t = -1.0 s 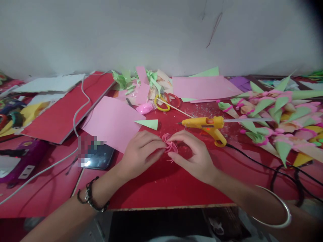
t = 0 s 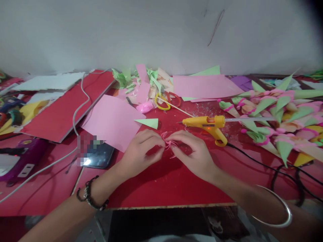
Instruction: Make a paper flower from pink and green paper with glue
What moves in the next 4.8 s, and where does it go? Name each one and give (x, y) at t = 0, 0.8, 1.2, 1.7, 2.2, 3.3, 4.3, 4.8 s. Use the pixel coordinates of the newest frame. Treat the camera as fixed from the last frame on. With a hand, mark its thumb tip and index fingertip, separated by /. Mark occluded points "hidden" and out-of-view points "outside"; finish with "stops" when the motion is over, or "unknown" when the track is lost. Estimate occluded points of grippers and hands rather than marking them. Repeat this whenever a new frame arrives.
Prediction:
pink paper petal bundle: (169, 144) (169, 146) (172, 148) (171, 147) (169, 146) (170, 143) (168, 142) (161, 149)
left hand: (163, 147)/(165, 148) (159, 148)/(164, 151) (162, 149)/(166, 151) (162, 150)/(165, 152) (161, 146)/(162, 149) (165, 147)/(165, 145) (163, 148)/(164, 134) (166, 156)/(167, 126)
right hand: (173, 145)/(167, 143) (176, 144)/(169, 146) (171, 152)/(172, 147) (171, 151)/(171, 146) (172, 149)/(167, 141) (167, 149)/(164, 140) (169, 149)/(167, 138) (165, 154)/(164, 145)

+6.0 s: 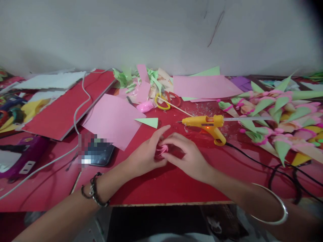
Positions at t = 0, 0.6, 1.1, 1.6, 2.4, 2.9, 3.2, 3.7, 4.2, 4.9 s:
pink paper petal bundle: (163, 151) (161, 152) (159, 155) (160, 160) (169, 143) (168, 143) (167, 142) (169, 137) stops
left hand: (166, 159)/(170, 128) (168, 161)/(172, 130) (167, 170)/(173, 135) (173, 177)/(180, 155) (167, 148)/(166, 128) (165, 142)/(170, 144) (166, 143)/(169, 138) (166, 142)/(168, 140) (165, 143)/(168, 138) (163, 137)/(170, 139)
right hand: (164, 153)/(160, 148) (166, 148)/(163, 143) (164, 168)/(156, 153) (159, 174)/(152, 162) (168, 151)/(164, 146) (168, 149)/(160, 138) (168, 148)/(161, 138) (167, 147)/(168, 132) (169, 144)/(165, 137) (167, 147)/(163, 137)

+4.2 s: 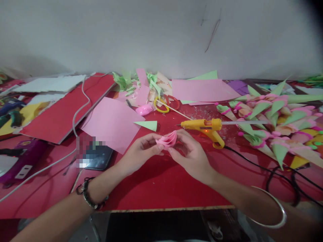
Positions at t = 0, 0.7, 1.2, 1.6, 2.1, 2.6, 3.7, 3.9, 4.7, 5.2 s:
pink paper petal bundle: (167, 141) (168, 141) (170, 146) (170, 149) (168, 146) (166, 146) (174, 219) (174, 211) (166, 159) (158, 147)
left hand: (164, 147)/(167, 142) (162, 140)/(169, 142) (162, 143)/(166, 153) (163, 145)/(169, 152) (162, 142)/(165, 143) (157, 139)/(169, 152) (147, 130)/(150, 127) (147, 131)/(152, 128) (175, 169)/(175, 154) (166, 155)/(167, 141)
right hand: (168, 148)/(164, 141) (166, 150)/(162, 141) (165, 159)/(165, 131) (166, 156)/(161, 143) (165, 151)/(161, 142) (167, 151)/(160, 139) (160, 223)/(141, 200) (157, 206)/(151, 197) (169, 153)/(175, 160) (164, 152)/(163, 151)

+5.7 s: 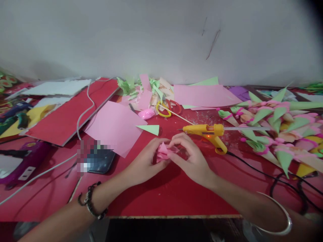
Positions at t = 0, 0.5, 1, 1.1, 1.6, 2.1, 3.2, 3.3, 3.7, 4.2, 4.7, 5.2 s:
pink paper petal bundle: (164, 152) (165, 150) (164, 150) (165, 149) (166, 148) (164, 147) (167, 147) (168, 147) (170, 150) (171, 155) (170, 154) (171, 151)
left hand: (169, 158)/(172, 146) (166, 156)/(167, 134) (168, 159)/(169, 136) (169, 158)/(169, 137) (166, 150)/(167, 140) (162, 147)/(165, 140) (168, 153)/(167, 136) (168, 154)/(167, 137) (169, 158)/(168, 143) (172, 164)/(168, 150) (171, 162)/(167, 150) (168, 157)/(168, 147)
right hand: (169, 153)/(170, 150) (169, 151)/(164, 146) (168, 151)/(164, 145) (168, 150)/(165, 144) (170, 152)/(162, 145) (173, 156)/(163, 144) (172, 148)/(168, 141) (172, 147)/(167, 142) (171, 151)/(167, 145) (170, 153)/(166, 149) (170, 154)/(164, 150) (170, 154)/(171, 146)

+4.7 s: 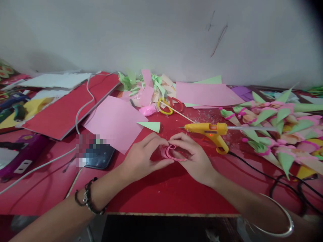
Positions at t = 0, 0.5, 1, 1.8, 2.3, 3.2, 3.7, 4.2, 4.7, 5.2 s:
pink paper petal bundle: (172, 152) (172, 148) (173, 147) (167, 144) (169, 143) (168, 143) (170, 144) (172, 146) (172, 150) (171, 152)
left hand: (172, 159)/(168, 148) (169, 155)/(169, 144) (169, 151)/(167, 146) (161, 140)/(161, 142) (166, 147)/(169, 139) (168, 149)/(167, 143) (169, 149)/(166, 134) (168, 147)/(168, 146) (168, 146)/(168, 149) (165, 145)/(166, 148)
right hand: (171, 152)/(165, 147) (171, 151)/(173, 143) (176, 146)/(167, 138) (174, 152)/(174, 151) (173, 148)/(177, 143) (175, 147)/(171, 143) (173, 147)/(169, 142) (170, 152)/(166, 141) (170, 153)/(165, 147) (170, 156)/(165, 151)

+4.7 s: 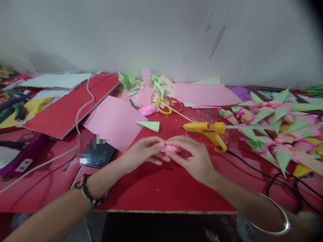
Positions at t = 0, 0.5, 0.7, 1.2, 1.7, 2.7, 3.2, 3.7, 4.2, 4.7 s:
pink paper petal bundle: (171, 149) (170, 151) (170, 151) (170, 153) (169, 153) (170, 148) (173, 143) (179, 139) (172, 142) (175, 143)
green paper cone: (151, 126) (151, 126) (151, 126) (151, 126) (151, 126) (153, 126) (154, 124) (160, 139) stops
left hand: (166, 145)/(167, 148) (164, 144)/(164, 147) (164, 145)/(165, 148) (166, 150)/(165, 151) (166, 150)/(163, 150) (153, 133)/(154, 127) (155, 129)/(152, 123) (160, 146)/(158, 138) stops
right hand: (169, 152)/(163, 145) (168, 155)/(163, 149) (168, 155)/(164, 149) (169, 155)/(165, 152) (169, 156)/(166, 153) (170, 151)/(170, 148) (174, 146)/(175, 143) (178, 145)/(180, 139) (173, 147)/(174, 143) (173, 146)/(169, 141)

